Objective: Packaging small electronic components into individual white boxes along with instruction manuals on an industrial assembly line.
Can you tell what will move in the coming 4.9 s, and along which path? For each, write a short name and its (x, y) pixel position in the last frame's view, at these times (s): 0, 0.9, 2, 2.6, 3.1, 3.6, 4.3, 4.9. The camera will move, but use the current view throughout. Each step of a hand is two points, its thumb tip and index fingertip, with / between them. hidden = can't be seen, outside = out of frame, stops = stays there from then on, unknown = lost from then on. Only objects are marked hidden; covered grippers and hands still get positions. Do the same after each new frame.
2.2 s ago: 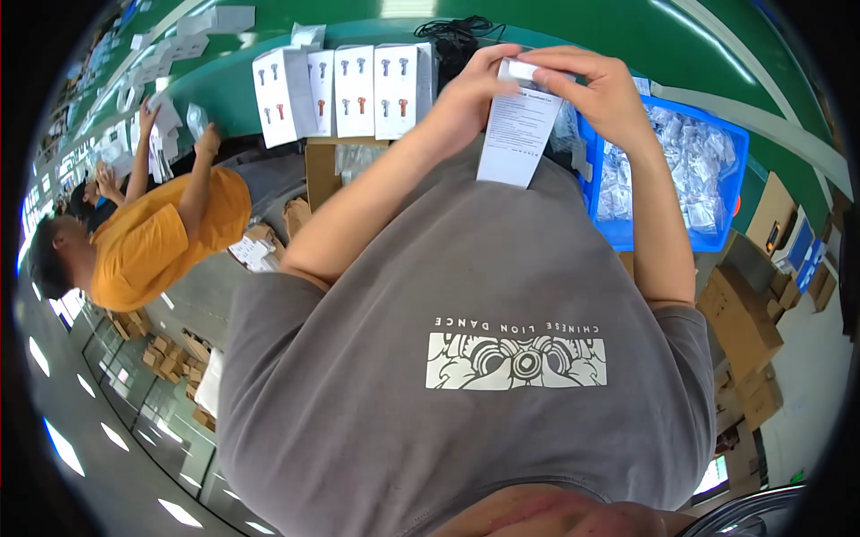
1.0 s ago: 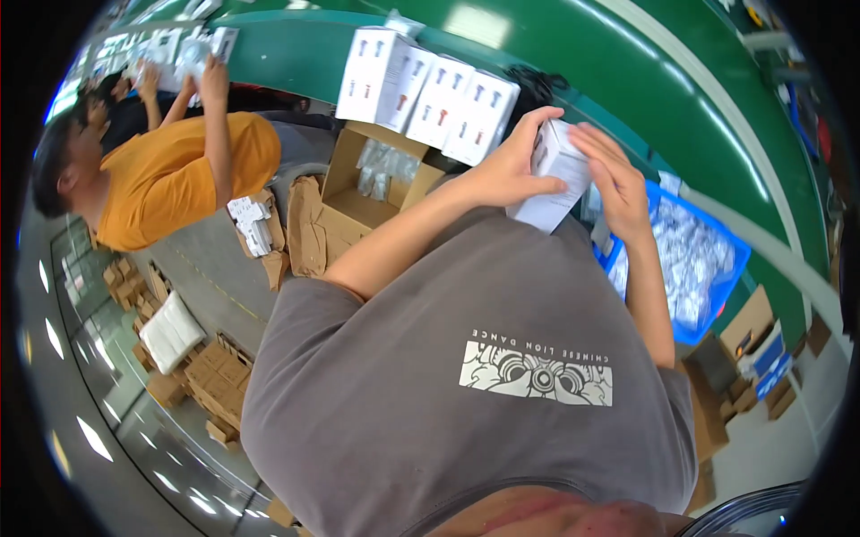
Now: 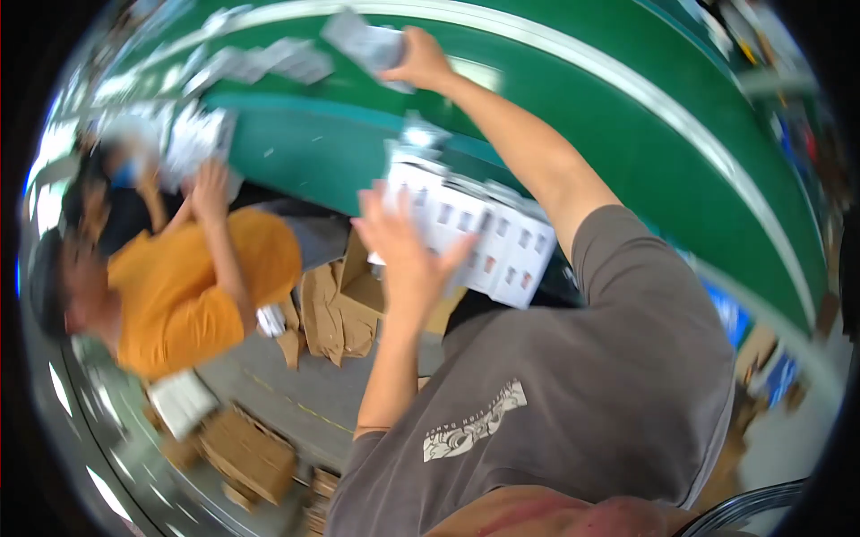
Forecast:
white product box: (379, 54) (664, 348) (665, 385) (633, 372) (631, 366) (622, 357) (525, 261) (486, 251)
white product box: hidden hidden hidden hidden hidden hidden (524, 124) (549, 102)
small clear bag of components: hidden (661, 332) (666, 358) hidden hidden hidden hidden hidden
left hand: (467, 235)/(406, 181) (616, 335)/(632, 249) (631, 367)/(663, 285) (611, 365)/(635, 300) (605, 360)/(637, 325) (610, 343)/(629, 301) (555, 277)/(548, 221) (538, 261)/(513, 214)
right hand: (386, 77)/(404, 45) (659, 328)/(664, 323) (665, 359)/(667, 346) (669, 375)/(659, 346) (693, 276)/(690, 254) (648, 322)/(644, 303) (631, 221)/(633, 192) (542, 110)/(531, 66)

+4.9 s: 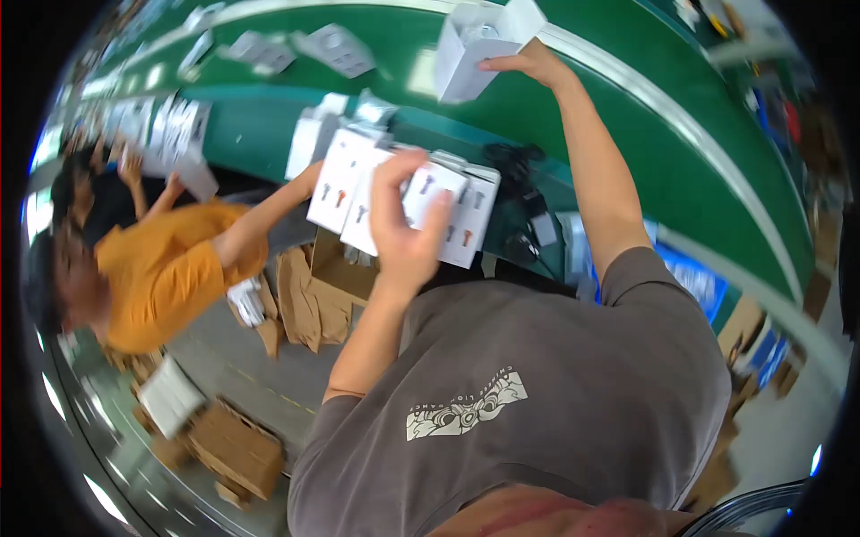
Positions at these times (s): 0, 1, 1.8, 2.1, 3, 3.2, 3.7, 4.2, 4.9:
white product box: (473, 56) (605, 308) (580, 341) (566, 319) (546, 301) (544, 302) (527, 296) (464, 218) (461, 218)
white product box: hidden hidden hidden hidden hidden hidden hidden (440, 66) (604, 173)
left hand: (460, 199)/(433, 155) (594, 266)/(591, 238) (571, 302)/(588, 266) (560, 288)/(570, 255) (554, 264)/(530, 224) (556, 268)/(531, 225) (545, 287)/(527, 223) (495, 208)/(486, 165) (621, 242)/(611, 168)
right hand: (484, 74)/(477, 35) (643, 297)/(642, 298) (584, 324)/(572, 320) (585, 293)/(581, 278) (558, 257)/(553, 243) (560, 255)/(555, 242) (551, 264)/(538, 249) (478, 102)/(489, 77) (638, 230)/(636, 231)

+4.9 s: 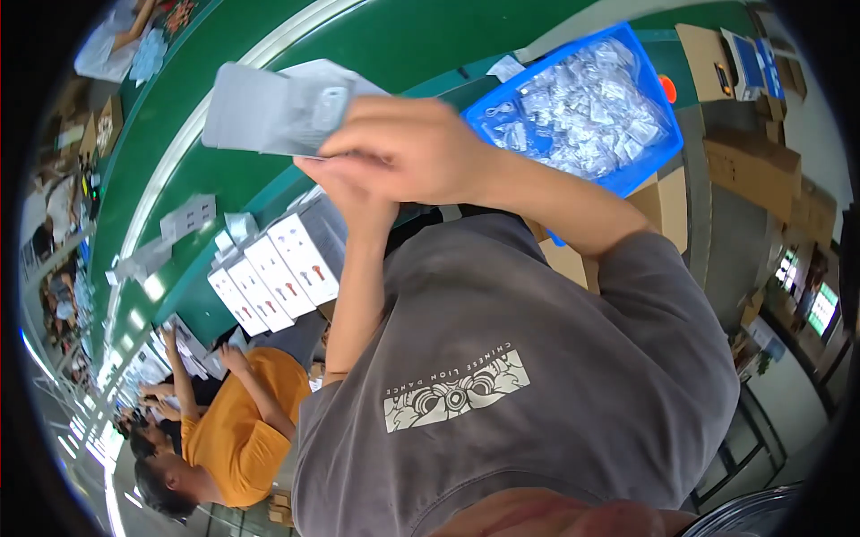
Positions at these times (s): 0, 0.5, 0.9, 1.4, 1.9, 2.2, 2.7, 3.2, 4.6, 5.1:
white product box: (322, 121) (432, 177) (453, 189) (434, 210) (416, 234) (385, 243) (399, 250) (396, 251) (381, 256) (235, 323)
small clear bag of components: hidden (551, 100) (479, 155) hidden hidden hidden hidden hidden hidden hidden
left hand: (402, 140)/(320, 112) (450, 200)/(378, 144) (461, 220)/(412, 139) (451, 227)/(384, 154) (446, 247)/(391, 172) (403, 246)/(356, 193) (412, 253)/(384, 205) (410, 245)/(358, 209) (412, 241)/(356, 201) (234, 296)/(197, 309)
right hand: (340, 145)/(347, 145) (552, 102)/(560, 93) (490, 156)/(476, 148) (431, 166)/(419, 154) (424, 210)/(405, 204) (401, 208)/(380, 195) (353, 157)/(346, 153) (368, 214)/(351, 210) (377, 256)/(349, 249) (257, 146)/(237, 128)

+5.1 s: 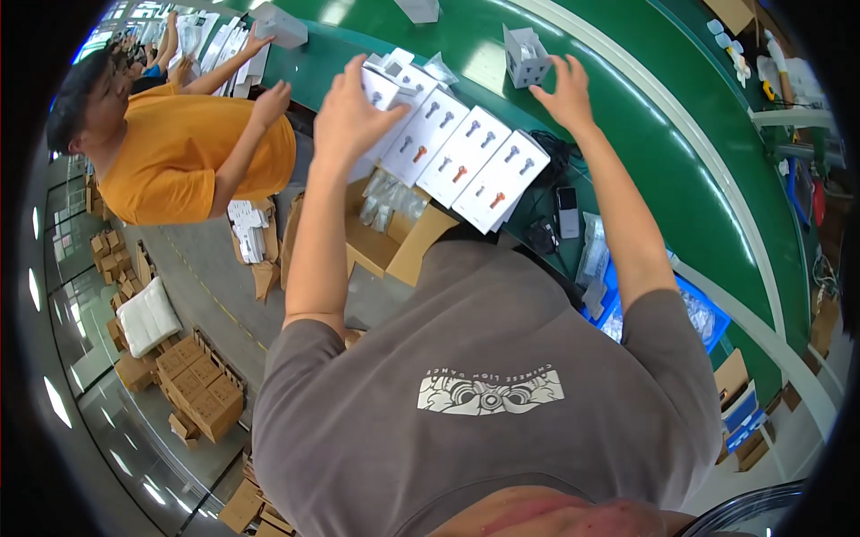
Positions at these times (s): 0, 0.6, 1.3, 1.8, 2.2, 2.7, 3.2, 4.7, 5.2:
white product box: (525, 59) (608, 142) (590, 284) (594, 293) (570, 275) (564, 279) (569, 281) (571, 267) (427, 109)
left hand: (413, 108)/(366, 62) (607, 224)/(591, 110) (585, 303)/(623, 252) (591, 314)/(644, 251) (571, 296)/(591, 220) (566, 292)/(591, 244) (572, 296)/(598, 253) (586, 285)/(590, 213) (435, 110)/(423, 49)
right hand: (543, 77)/(557, 54) (592, 184)/(611, 182) (644, 301)/(647, 299) (662, 291)/(660, 284) (599, 285)/(591, 269) (606, 264)/(601, 257) (630, 219)/(627, 207) (593, 253)/(583, 241) (531, 68)/(536, 43)

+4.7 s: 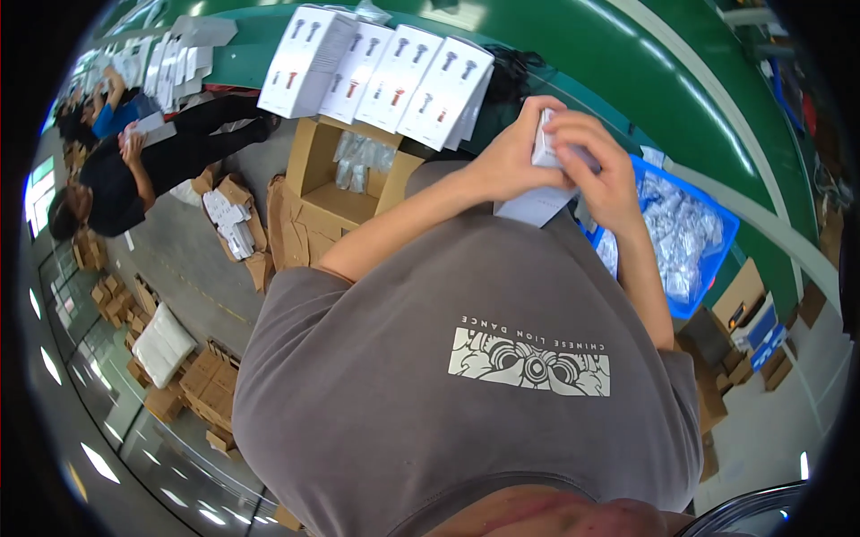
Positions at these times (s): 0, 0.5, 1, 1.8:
white product box: (544, 172) (338, 41) (336, 51) (336, 51)
white product box: hidden outside outside (511, 9)
left hand: (567, 190)/(553, 110) (353, 44)/outside (343, 60)/(289, 13) (492, 7)/outside
right hand: (564, 149)/(549, 139) outside outside outside

